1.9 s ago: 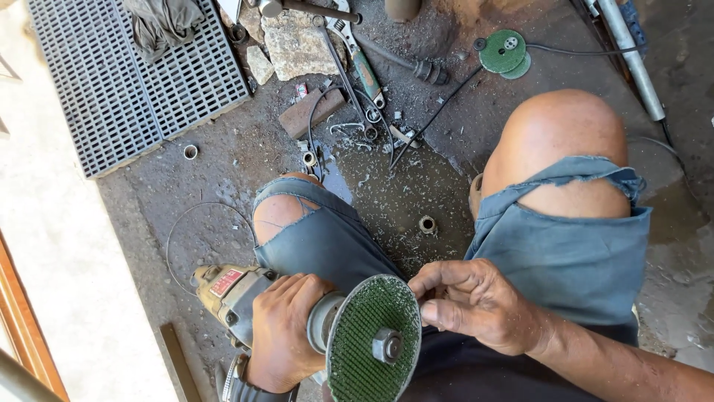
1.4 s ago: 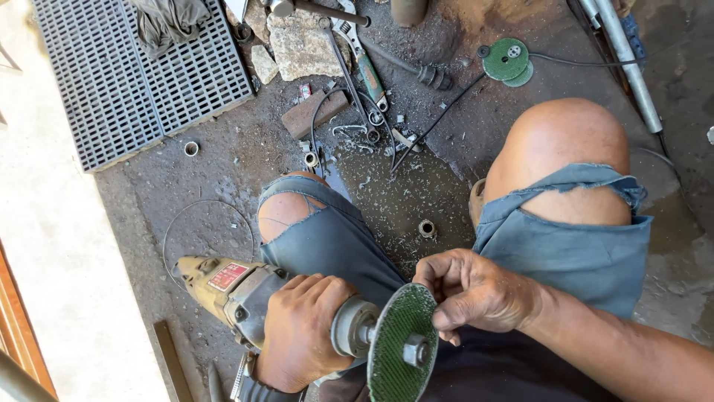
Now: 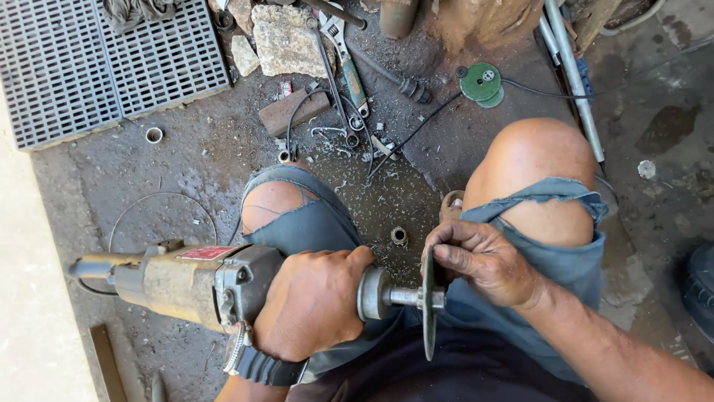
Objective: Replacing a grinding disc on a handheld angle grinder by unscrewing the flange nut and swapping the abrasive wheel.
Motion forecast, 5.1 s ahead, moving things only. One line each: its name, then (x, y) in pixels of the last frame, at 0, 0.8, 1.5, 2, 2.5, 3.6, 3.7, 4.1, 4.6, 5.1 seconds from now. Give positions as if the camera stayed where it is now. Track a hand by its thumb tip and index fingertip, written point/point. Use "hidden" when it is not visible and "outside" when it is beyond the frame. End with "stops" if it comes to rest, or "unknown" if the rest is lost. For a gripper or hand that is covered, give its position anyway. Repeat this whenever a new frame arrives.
angle grinder with green disc: (243, 287) (246, 286) (251, 282) (252, 285) (258, 297) (282, 274) (284, 271) (284, 270) (244, 291) (254, 301)
left hand: (346, 301)/(357, 277) (348, 295)/(354, 269) (348, 301)/(359, 274) (351, 294)/(360, 271) (362, 263)/(361, 252) (369, 235)/(372, 233) (369, 233)/(372, 230) (375, 235)/(375, 232) (354, 284)/(357, 247) (340, 288)/(316, 267)
right hand: (439, 256)/(428, 256) (440, 265)/(429, 250) (443, 263)/(435, 262) (443, 250)/(434, 260) (437, 293)/(433, 214) (435, 247)/(422, 234) (452, 241)/(428, 231) (446, 216)/(430, 222) (452, 239)/(437, 218) (423, 309)/(413, 299)

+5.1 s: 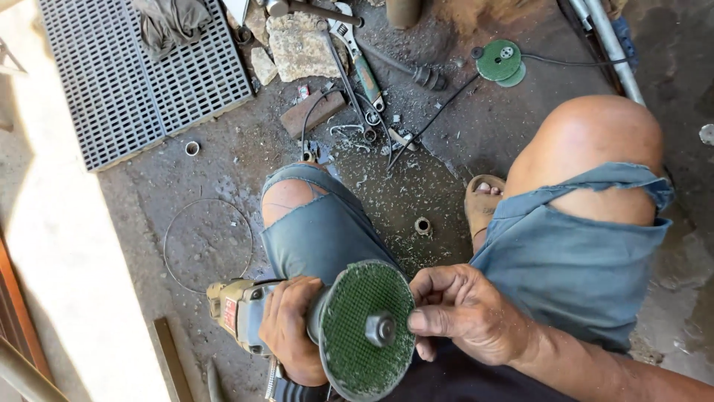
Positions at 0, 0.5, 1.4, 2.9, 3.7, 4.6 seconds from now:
angle grinder with green disc: (257, 317) (259, 323) (251, 339) (251, 347) stops
left hand: (340, 299)/(315, 281) (349, 287)/(313, 299) (348, 284)/(324, 296) (355, 303)/(325, 315) (355, 303)/(321, 311) (351, 300)/(320, 311)
right hand: (419, 321)/(410, 310) (424, 324)/(405, 321) (427, 301)/(428, 303) (424, 312)/(417, 314) (432, 308)/(421, 308) (426, 295)/(427, 309)

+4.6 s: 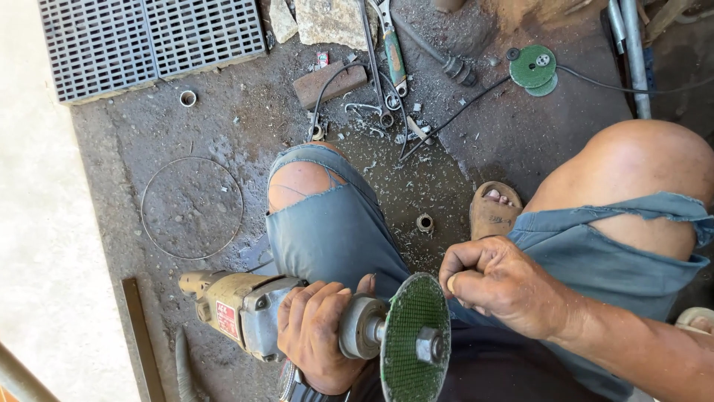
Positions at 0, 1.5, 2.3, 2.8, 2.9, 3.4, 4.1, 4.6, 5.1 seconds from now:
left hand: (375, 281)/(346, 290) (374, 287)/(342, 292) (370, 289)/(341, 294) (373, 287)/(344, 292) (375, 288)/(346, 291) (374, 287)/(343, 289) (366, 293)/(325, 293) (370, 293)/(331, 295) (372, 289)/(340, 292)
right hand: (453, 287)/(452, 301) (451, 302)/(438, 300) (447, 295)/(438, 290) (449, 297)/(437, 292) (447, 296)/(438, 288) (443, 294)/(439, 303) (446, 261)/(443, 267) (446, 311)/(433, 312) (442, 303)/(440, 299)

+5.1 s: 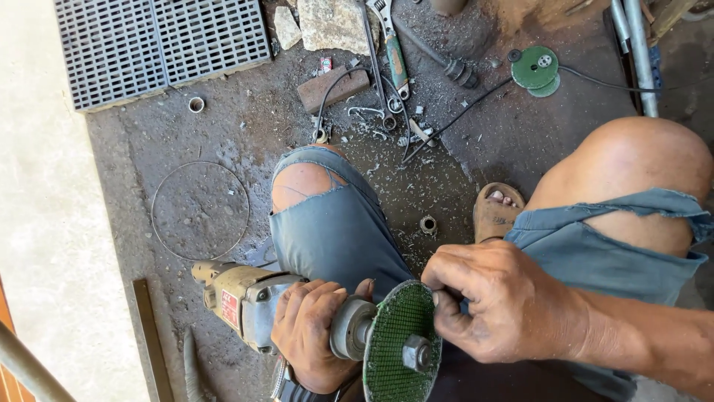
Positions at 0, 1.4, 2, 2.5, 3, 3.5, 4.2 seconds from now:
left hand: (375, 288)/(344, 290) (376, 296)/(347, 286) (374, 300)/(346, 288) (382, 295)/(357, 282) (384, 298)/(361, 282) (385, 305)/(368, 284) (383, 300)/(363, 281)
right hand: (444, 301)/(442, 296) (451, 288)/(442, 285) (449, 306)/(436, 301) (452, 298)/(446, 298) (452, 278)/(448, 281) (455, 285)/(451, 278) (453, 273)/(448, 276)

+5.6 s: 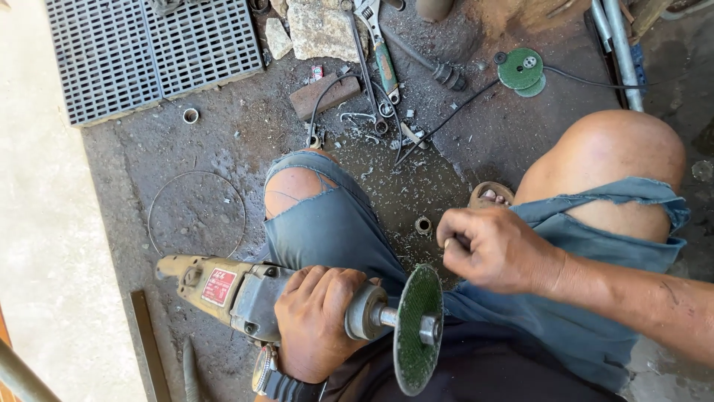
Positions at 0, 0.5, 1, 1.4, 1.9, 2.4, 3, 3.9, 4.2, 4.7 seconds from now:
left hand: (382, 290)/(362, 281) (368, 309)/(347, 282) (373, 321)/(356, 285) (367, 315)/(359, 282) (370, 317)/(356, 284) (372, 311)/(361, 281) (377, 305)/(352, 281) (364, 314)/(361, 279) (368, 319)/(363, 280) (371, 316)/(364, 281)
right hand: (453, 246)/(451, 249) (430, 277)/(433, 276) (438, 282)/(428, 279) (436, 275)/(437, 269) (437, 252)/(445, 255) (443, 287)/(438, 285) (445, 277)/(430, 269) (445, 250)/(446, 252) (443, 249)/(448, 247) (443, 274)/(437, 272)

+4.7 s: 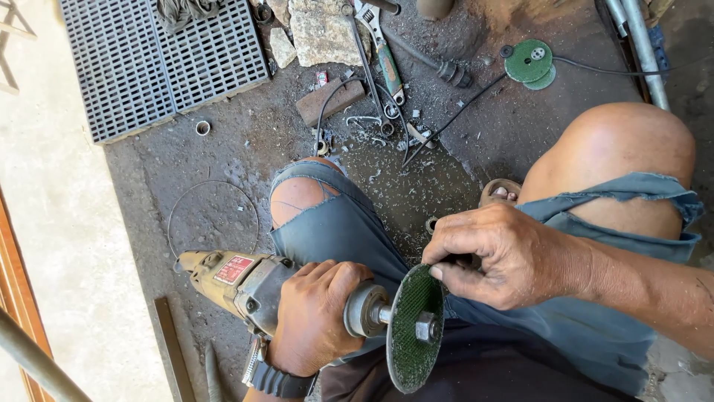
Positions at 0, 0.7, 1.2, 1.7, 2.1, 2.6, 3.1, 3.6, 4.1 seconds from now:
left hand: (375, 317)/(366, 282) (381, 317)/(359, 285) (380, 311)/(363, 283) (379, 308)/(360, 283) (382, 301)/(361, 285) (378, 303)/(362, 280) (381, 298)/(354, 278) stops
right hand: (443, 273)/(435, 272) (435, 261)/(441, 266) (446, 282)/(439, 280) (442, 258)/(440, 260) (446, 282)/(436, 280) (442, 276)/(443, 271) (444, 231)/(442, 237) (439, 285)/(432, 282) (438, 284)/(437, 281)

